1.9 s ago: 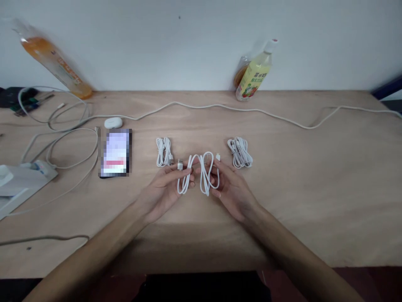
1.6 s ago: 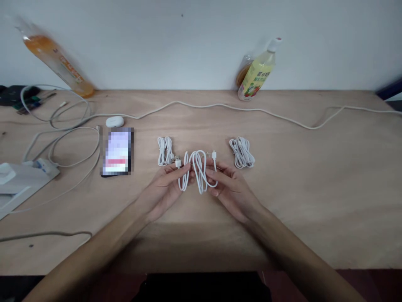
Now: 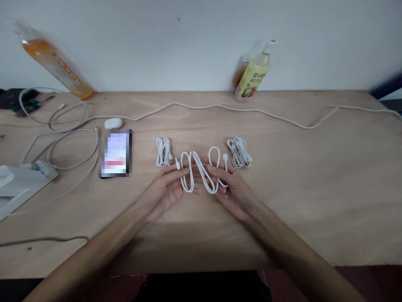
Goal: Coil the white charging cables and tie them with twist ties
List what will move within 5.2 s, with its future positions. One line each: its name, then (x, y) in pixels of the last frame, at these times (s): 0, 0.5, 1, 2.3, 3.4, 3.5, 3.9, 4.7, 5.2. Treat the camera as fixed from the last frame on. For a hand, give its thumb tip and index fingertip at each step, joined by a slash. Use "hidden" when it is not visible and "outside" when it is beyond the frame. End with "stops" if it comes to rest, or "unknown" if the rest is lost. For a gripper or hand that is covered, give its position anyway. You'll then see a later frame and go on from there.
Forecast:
left hand: (193, 168)/(200, 166) (193, 168)/(206, 158) (198, 169)/(206, 156) (188, 161)/(200, 153) (186, 159)/(197, 149) (182, 158)/(193, 149) (177, 155)/(188, 148) (198, 173)/(204, 159) (190, 165)/(202, 157)
right hand: (205, 168)/(198, 162) (206, 169)/(206, 171) (202, 170)/(197, 165) (202, 172)/(202, 174) (198, 173)/(201, 174) (198, 172)/(200, 170) (206, 163)/(208, 166) (203, 164)/(207, 170) (210, 160)/(215, 168)

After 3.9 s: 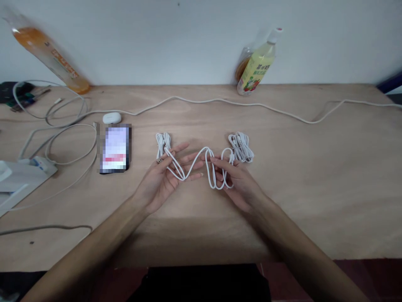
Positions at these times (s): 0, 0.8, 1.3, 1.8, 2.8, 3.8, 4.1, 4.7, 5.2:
left hand: (177, 150)/(189, 143) (199, 168)/(205, 155) (191, 160)/(203, 152) (185, 153)/(200, 148) (180, 153)/(194, 141) (181, 149)/(197, 141) (199, 170)/(193, 139) (193, 169)/(197, 143) (204, 180)/(200, 147)
right hand: (207, 158)/(209, 162) (204, 159)/(208, 165) (212, 155)/(216, 163) (214, 152)/(206, 155) (224, 157)/(215, 149) (218, 173)/(209, 132) (217, 173)/(208, 135) (216, 175)/(204, 137) (215, 176)/(201, 140)

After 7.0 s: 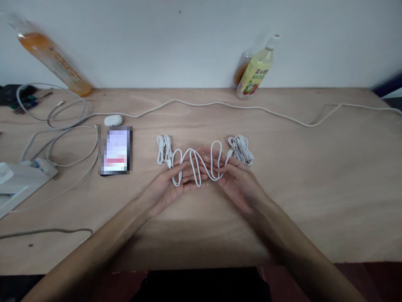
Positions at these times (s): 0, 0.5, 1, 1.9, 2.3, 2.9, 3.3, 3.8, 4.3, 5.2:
white charging cable: (197, 165) (195, 164) (194, 164) (193, 164) (193, 167) (193, 166) (192, 166) (192, 165) (192, 167) (191, 178)
left hand: (191, 162)/(201, 159) (188, 159)/(201, 151) (188, 159)/(200, 148) (188, 159)/(202, 148) (188, 161)/(203, 155) (188, 160)/(200, 152) (188, 160)/(200, 148) (189, 162)/(201, 149) (181, 150)/(205, 151) (217, 206)/(201, 200)
right hand: (214, 169)/(207, 151) (211, 156)/(204, 158) (210, 154)/(201, 159) (206, 158)/(198, 166) (203, 163)/(197, 168) (204, 165)/(199, 166) (201, 168)/(197, 164) (206, 162)/(199, 166) (207, 160)/(200, 169) (198, 172)/(193, 185)

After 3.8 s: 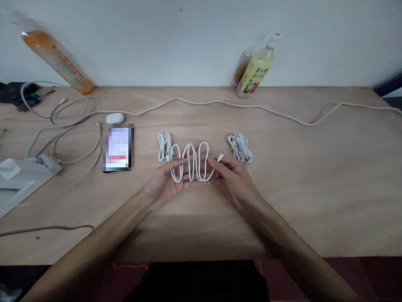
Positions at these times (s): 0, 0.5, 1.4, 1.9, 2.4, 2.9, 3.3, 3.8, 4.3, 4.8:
white charging cable: (192, 163) (192, 164) (191, 175) (197, 195) (202, 186) (208, 175) (209, 175) (206, 182) (209, 182) (206, 186)
left hand: (189, 159)/(201, 147) (181, 148)/(205, 149) (215, 201)/(200, 195) (209, 223)/(198, 219) (214, 201)/(211, 192) (206, 181)/(209, 168) (203, 181)/(207, 168) (209, 184)/(212, 192) (206, 187)/(203, 185) (207, 181)/(209, 203)
right hand: (205, 159)/(199, 164) (206, 158)/(200, 166) (197, 169)/(193, 181) (190, 196)/(185, 190) (206, 173)/(205, 187) (212, 160)/(210, 174) (208, 162)/(207, 176) (210, 168)/(210, 184) (206, 166)/(214, 186) (205, 174)/(206, 192)

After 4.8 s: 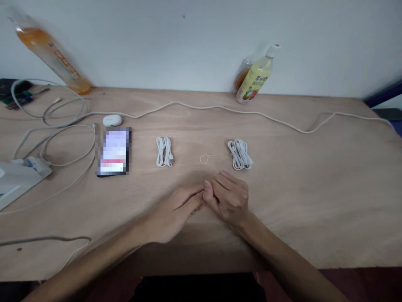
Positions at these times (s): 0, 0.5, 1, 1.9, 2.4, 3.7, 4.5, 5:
left hand: (208, 189)/(209, 212) (205, 194)/(203, 189) (204, 191)/(203, 190) (208, 187)/(203, 207) (206, 194)/(202, 193) (204, 194)/(208, 195) (210, 190)/(207, 211) (207, 195)/(205, 189)
right hand: (205, 181)/(206, 200) (207, 174)/(213, 197) (202, 172)/(212, 199) (209, 180)/(210, 200) (210, 173)/(217, 198) (207, 173)/(209, 193) (207, 178)/(213, 201) (208, 172)/(215, 197)

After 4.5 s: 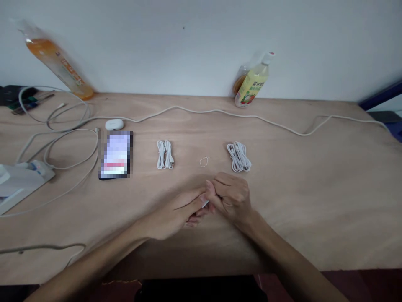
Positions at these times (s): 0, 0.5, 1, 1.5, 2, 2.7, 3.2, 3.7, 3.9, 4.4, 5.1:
white charging cable: (206, 202) (206, 194) (206, 194) (204, 192) (205, 194) (206, 192) (206, 192) (206, 190) (205, 189) (206, 186) (189, 164)
left hand: (211, 192)/(208, 213) (208, 197)/(206, 191) (202, 192)/(201, 192) (196, 193)/(204, 192) (205, 189)/(203, 203) (204, 194)/(206, 190) (201, 190)/(202, 191) (202, 192)/(203, 193) (204, 192)/(208, 195) (205, 190)/(215, 190) (187, 168)/(184, 183)
right hand: (207, 179)/(214, 202) (208, 174)/(216, 198) (204, 175)/(214, 197) (205, 174)/(216, 196) (204, 180)/(206, 196) (211, 173)/(215, 197) (207, 173)/(215, 198) (207, 172)/(216, 196) (208, 170)/(217, 196) (210, 162)/(216, 187) (209, 159)/(208, 161)

